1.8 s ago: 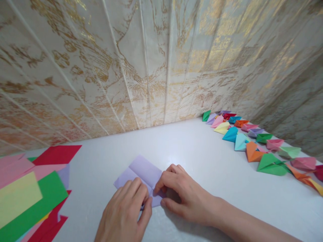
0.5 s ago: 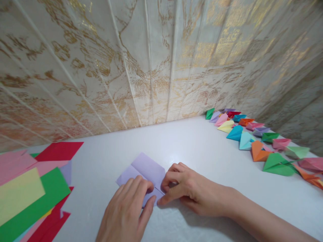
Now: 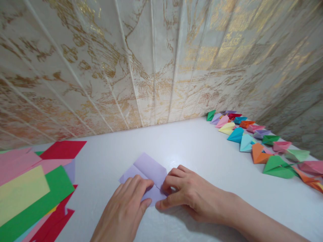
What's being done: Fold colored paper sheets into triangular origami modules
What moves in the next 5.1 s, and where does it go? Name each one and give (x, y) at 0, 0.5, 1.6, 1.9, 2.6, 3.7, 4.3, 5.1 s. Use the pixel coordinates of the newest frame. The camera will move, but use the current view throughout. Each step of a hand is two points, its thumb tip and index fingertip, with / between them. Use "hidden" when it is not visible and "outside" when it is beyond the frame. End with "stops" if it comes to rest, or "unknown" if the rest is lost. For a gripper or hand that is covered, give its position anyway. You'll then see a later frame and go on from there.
lavender origami paper: (145, 178) (145, 178) (145, 179) (146, 181) (150, 181) (146, 176) (149, 175) (143, 169)
left hand: (147, 195)/(154, 189) (145, 198)/(154, 193) (147, 198)/(153, 196) (145, 199)/(155, 195) (143, 207)/(154, 200) (141, 190)/(140, 194) (138, 193)/(151, 177) (122, 187)/(132, 164)
right hand: (175, 204)/(157, 209) (176, 198)/(157, 208) (176, 198)/(159, 210) (183, 193)/(177, 214) (169, 187)/(161, 189) (161, 177)/(167, 180) (162, 184)/(160, 173) (158, 180)/(160, 185)

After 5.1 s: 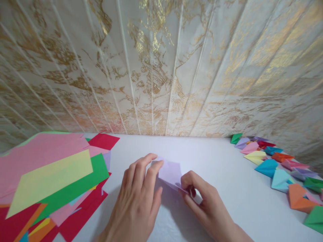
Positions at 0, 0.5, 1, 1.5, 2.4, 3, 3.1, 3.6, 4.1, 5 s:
lavender origami paper: (170, 175) (175, 178) (170, 177) (170, 177) (169, 174) (169, 174) (169, 174) (169, 175) (169, 175) (208, 216)
left hand: (152, 185)/(164, 167) (159, 194)/(172, 186) (170, 208)/(174, 196) (175, 211)/(176, 201) (167, 189)/(166, 196) (166, 190)/(166, 195) (166, 190)/(166, 195) (168, 190)/(170, 193) (168, 192)/(171, 190) (194, 200)/(183, 213)
right hand: (181, 189)/(183, 195) (191, 193)/(194, 198) (184, 207)/(173, 192) (188, 205)/(179, 194) (176, 190)/(179, 193) (174, 189)/(180, 194) (175, 188)/(180, 193) (177, 191)/(177, 188) (191, 193)/(176, 188) (204, 192)/(206, 191)

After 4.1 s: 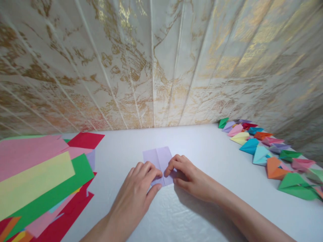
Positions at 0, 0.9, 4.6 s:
lavender origami paper: (159, 167) (193, 202) (173, 183)
left hand: (158, 183)/(161, 181) (179, 188)/(170, 202) (170, 220)/(176, 208)
right hand: (181, 180)/(166, 178) (187, 180)/(189, 178) (180, 194)/(181, 195)

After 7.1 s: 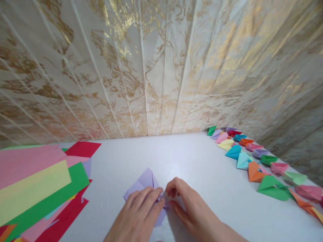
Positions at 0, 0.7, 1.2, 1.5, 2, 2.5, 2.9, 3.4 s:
right hand: (176, 203)/(167, 198) (164, 215)/(163, 221) (167, 213)/(163, 216) (163, 211)/(163, 215) (164, 208)/(163, 213) (169, 211)/(163, 215) (170, 214)/(160, 220) (174, 212)/(162, 218)

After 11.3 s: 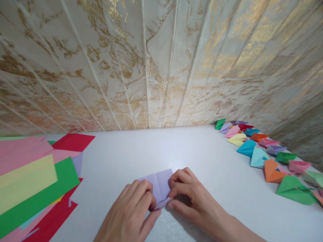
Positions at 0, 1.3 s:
left hand: (152, 206)/(153, 212) (153, 199)/(160, 185)
right hand: (169, 204)/(169, 206) (166, 195)/(169, 192)

